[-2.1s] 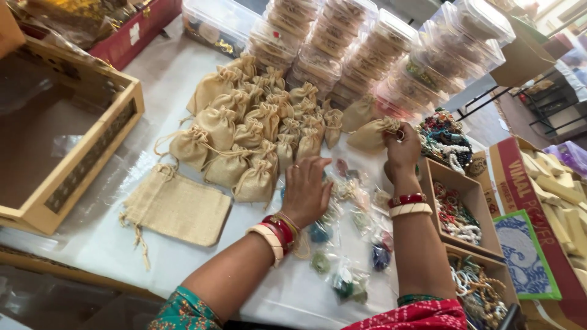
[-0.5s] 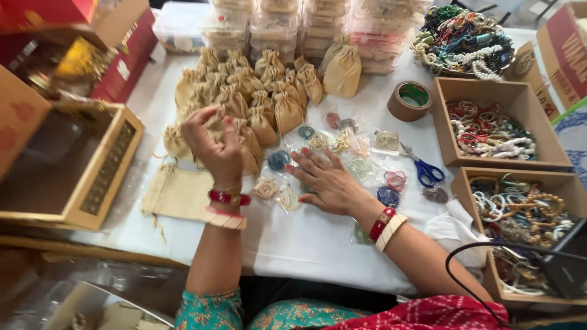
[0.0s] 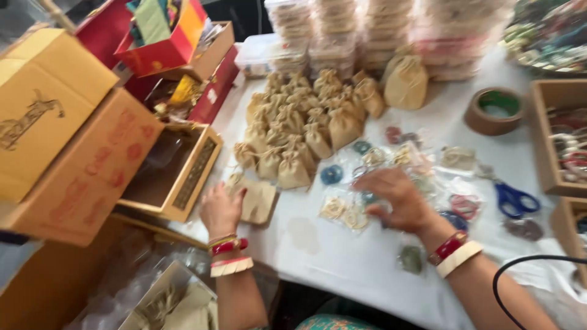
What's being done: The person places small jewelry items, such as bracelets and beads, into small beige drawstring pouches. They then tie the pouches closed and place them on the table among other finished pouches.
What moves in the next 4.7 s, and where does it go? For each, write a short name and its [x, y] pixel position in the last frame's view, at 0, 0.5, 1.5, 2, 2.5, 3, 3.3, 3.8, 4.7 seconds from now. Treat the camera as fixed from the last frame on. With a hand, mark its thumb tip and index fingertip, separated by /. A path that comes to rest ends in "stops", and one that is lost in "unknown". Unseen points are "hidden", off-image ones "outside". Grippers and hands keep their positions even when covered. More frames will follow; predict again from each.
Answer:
beige drawstring pouch: [254, 200] [251, 197] [380, 202] [378, 196] [364, 167] [363, 164] [364, 164] [364, 163] [377, 183]
clear packet of green beads: [410, 258] [410, 258] [410, 258] [410, 258] [410, 258] [428, 269] [423, 262] hidden hidden
left hand: [244, 191]/[218, 184] [231, 196]/[226, 191] [380, 183]/[390, 164] [384, 226]/[406, 169] [374, 184]/[366, 142] [367, 181]/[358, 136] [365, 183]/[359, 135] [369, 183]/[358, 135] [388, 206]/[381, 152]
right hand: [364, 210]/[353, 186] [374, 186]/[373, 176] [399, 182]/[404, 177] [379, 204]/[384, 200] [402, 182]/[399, 176] [406, 241]/[417, 220] [405, 229]/[412, 227] [405, 180]/[400, 167] [393, 180]/[385, 177]

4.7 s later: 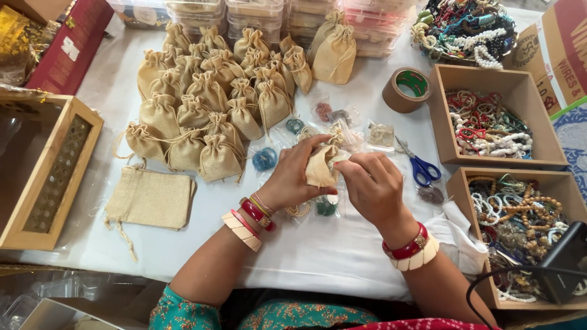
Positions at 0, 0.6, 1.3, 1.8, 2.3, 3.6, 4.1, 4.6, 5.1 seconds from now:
beige drawstring pouch: [322, 169] [319, 179] [334, 163] [335, 162] [340, 152] [380, 63] [372, 54] stops
beige drawstring pouch: [150, 198] [150, 198] [150, 198] [150, 198] [150, 198] [150, 198] [150, 198] [150, 198] [166, 207]
left hand: [336, 193]/[328, 135] [323, 205]/[340, 145] [337, 175]/[332, 154] [304, 148]/[304, 140] [272, 123]/[276, 120] [294, 135]/[289, 126] [293, 139]/[288, 128] [296, 137]/[294, 124] [301, 148]/[298, 136]
right hand: [344, 167]/[339, 165] [322, 204]/[322, 183] unknown

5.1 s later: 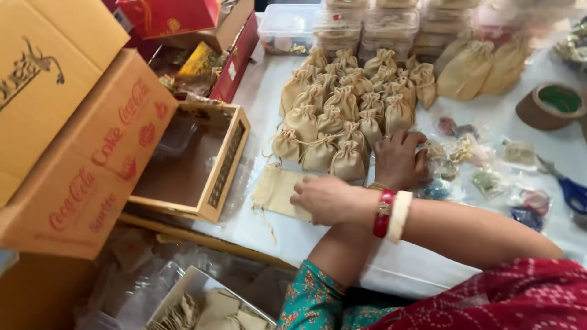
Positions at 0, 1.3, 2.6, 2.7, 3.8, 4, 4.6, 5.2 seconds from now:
beige drawstring pouch: [284, 192] [420, 168] [423, 179] [425, 174] [447, 170] [450, 172] [447, 170] [472, 178]
clear packet of cream beads: [518, 153] [518, 153] [518, 153] [518, 153] [516, 159] [485, 164] hidden hidden
left hand: [423, 153]/[422, 141] [450, 162]/[439, 131] [449, 195]/[467, 142] [454, 189]/[465, 137] [451, 184]/[462, 136] [450, 182]/[466, 137] [471, 182]/[459, 129] [475, 176]/[486, 151]
right hand: [315, 222]/[300, 204] [500, 170]/[520, 153] [513, 171]/[516, 158] [529, 158]/[527, 137] [515, 155]/[552, 141] [483, 164]/[525, 146] [467, 183]/[474, 152] [515, 161]/[514, 157]

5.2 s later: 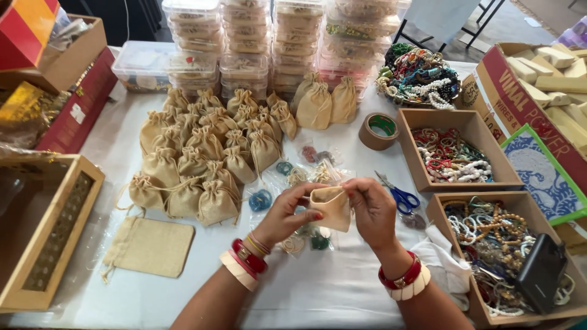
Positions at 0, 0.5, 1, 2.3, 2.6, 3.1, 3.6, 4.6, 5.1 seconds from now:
beige drawstring pouch: [330, 207] [326, 208] [328, 187] [307, 218] [306, 214] [299, 214] [304, 212] [318, 208] [320, 204]
left hand: [322, 210]/[326, 186] [308, 207]/[309, 188] [287, 180]/[284, 181] [282, 178]/[292, 183] [277, 181]/[285, 185] [252, 171]/[257, 181] [277, 180]/[279, 185] [313, 202]/[315, 192] [308, 199]/[308, 190]
right hand: [348, 191]/[346, 188] [344, 196]/[342, 176] [390, 169]/[387, 165] [320, 229]/[318, 209] [320, 218]/[317, 206] [354, 197]/[350, 197] [313, 219]/[317, 186] [330, 205]/[334, 182] [343, 203]/[346, 189]

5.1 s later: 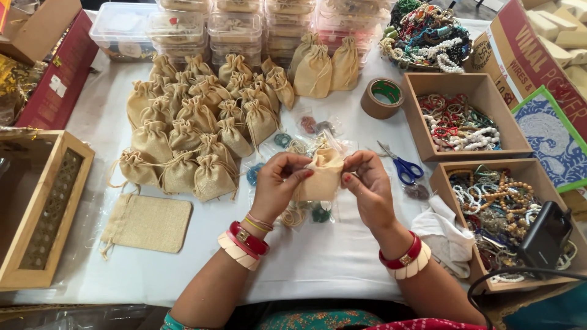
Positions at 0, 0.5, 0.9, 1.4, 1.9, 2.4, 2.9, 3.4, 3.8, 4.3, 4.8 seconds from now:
beige drawstring pouch: [321, 178] [312, 183] [313, 178] [327, 172] [326, 191] [334, 215] [327, 195] [332, 202] [345, 186] [331, 198] [334, 198]
left hand: [308, 172]/[308, 163] [295, 172]/[302, 167] [278, 160]/[285, 159] [298, 167]/[305, 161] [324, 191]/[322, 167] [319, 206]/[325, 197] [312, 182]/[316, 174] [309, 189]/[318, 172] [308, 183]/[317, 182] [302, 174]/[294, 179] [245, 142]/[251, 146]
right hand: [345, 177]/[348, 162] [338, 181]/[335, 176] [356, 178]/[354, 174] [369, 170]/[363, 163] [357, 189]/[353, 186] [352, 186]/[347, 184] [335, 217]/[328, 187] [341, 205]/[350, 198] [356, 192]/[366, 186] [338, 201]/[349, 198] [344, 198]/[354, 200]

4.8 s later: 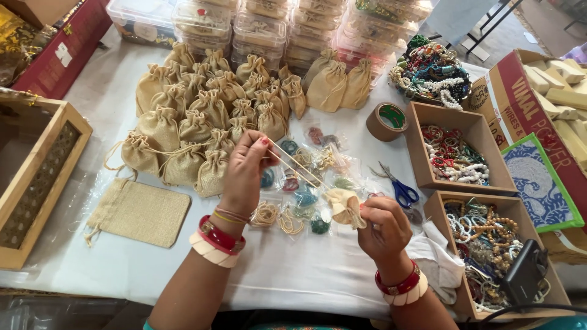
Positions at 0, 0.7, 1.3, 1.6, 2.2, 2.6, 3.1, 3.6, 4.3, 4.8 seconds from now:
beige drawstring pouch: [344, 206] [340, 201] [328, 217] [326, 212] [313, 196] [320, 203] [325, 206] [342, 213] [306, 226] [328, 203]
left hand: [263, 141]/[268, 147] [328, 208]/[334, 182] [320, 218]/[328, 207] [315, 214]/[324, 208] [294, 189]/[294, 178] [315, 194]/[317, 181] [317, 196]/[314, 190] [325, 194]/[330, 188] [306, 205]/[310, 197] [317, 210]/[327, 187]
right hand: [353, 208]/[363, 210] [347, 201]/[354, 195] [337, 192]/[334, 188] [319, 192]/[318, 187] [324, 191]/[323, 179] [326, 191]/[321, 186] [320, 203]/[324, 187] [331, 203]/[330, 189] [314, 230]/[318, 220] [324, 203]/[335, 196]

